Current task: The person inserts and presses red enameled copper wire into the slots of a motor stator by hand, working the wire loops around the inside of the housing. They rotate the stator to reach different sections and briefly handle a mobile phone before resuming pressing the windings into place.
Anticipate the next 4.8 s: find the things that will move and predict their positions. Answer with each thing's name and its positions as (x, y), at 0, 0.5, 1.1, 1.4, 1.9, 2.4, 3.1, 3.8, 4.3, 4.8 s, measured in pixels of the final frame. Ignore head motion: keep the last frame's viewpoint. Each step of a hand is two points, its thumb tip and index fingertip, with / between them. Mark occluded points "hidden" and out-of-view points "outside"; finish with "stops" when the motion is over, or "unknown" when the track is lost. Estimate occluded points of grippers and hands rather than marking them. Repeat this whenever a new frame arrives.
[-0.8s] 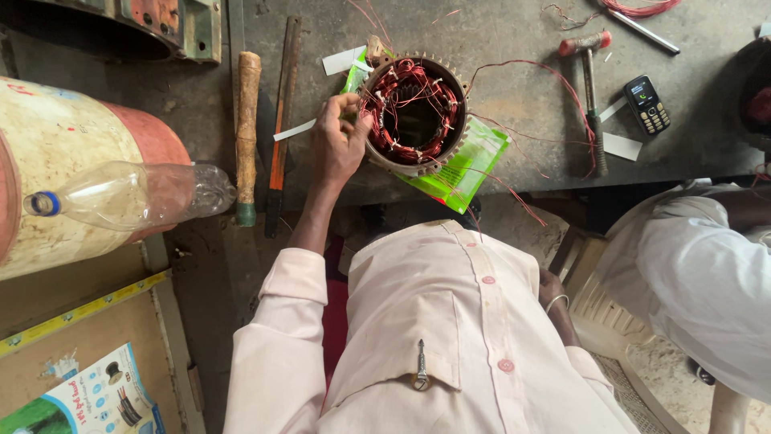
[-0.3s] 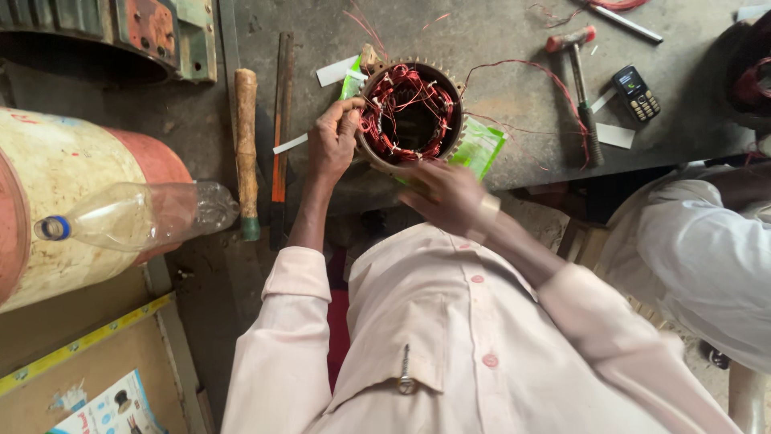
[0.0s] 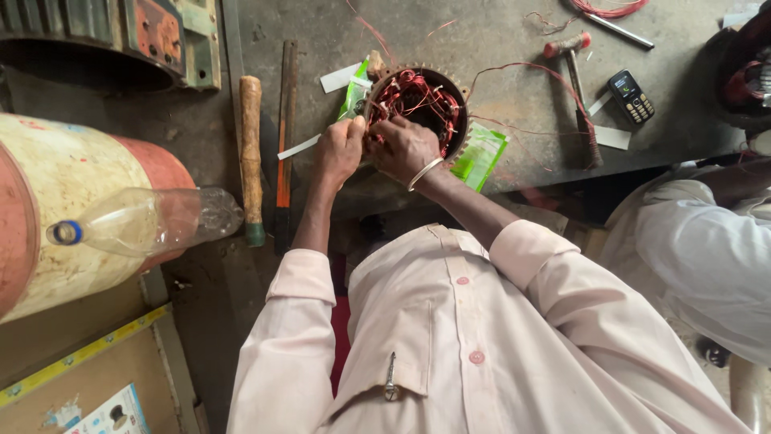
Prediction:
thin red copper wire strand: (367, 125) (376, 143) (396, 143) (397, 142) (403, 158) (390, 138) (426, 150) (408, 187) (413, 171) (416, 133)
left hand: (361, 116)/(359, 130) (371, 129)/(377, 126) (388, 143)/(387, 139) (390, 139)/(389, 140) (415, 190)/(406, 179) (357, 125)/(364, 128) (401, 109)/(403, 121) (405, 160)/(405, 159) (453, 213)/(458, 204) (400, 135)/(410, 116)
right hand: (372, 144)/(379, 137) (380, 157)/(383, 154) (408, 145)/(406, 145) (407, 140)/(405, 149) (412, 127)/(414, 138) (415, 130)/(416, 138) (463, 173)/(453, 192) (459, 187)/(459, 191) (409, 139)/(401, 127) (426, 139)/(417, 136)

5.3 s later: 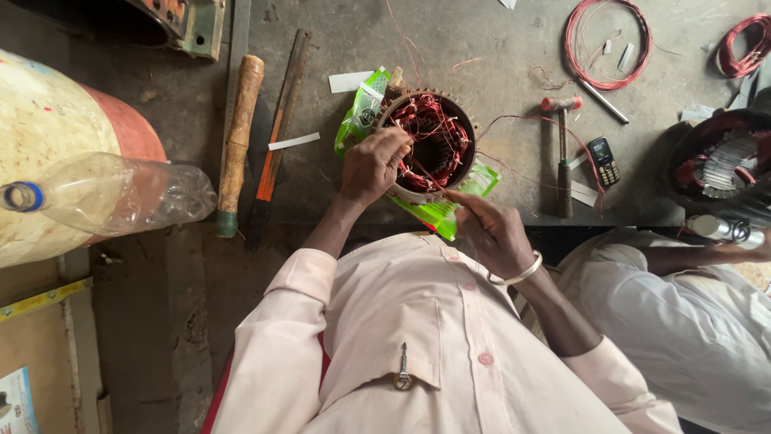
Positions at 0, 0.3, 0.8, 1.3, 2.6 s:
motor stator with red copper windings: (425, 142) (424, 145) (424, 145) (424, 148) (411, 149)
left hand: (407, 145)/(409, 135) (360, 134)/(368, 133) (338, 131)/(331, 155) (407, 141)/(385, 89) (462, 161)/(453, 165)
right hand: (460, 213)/(448, 191) (454, 244)/(449, 232) (467, 256)/(465, 248) (417, 146)/(469, 76) (617, 279)/(614, 249)

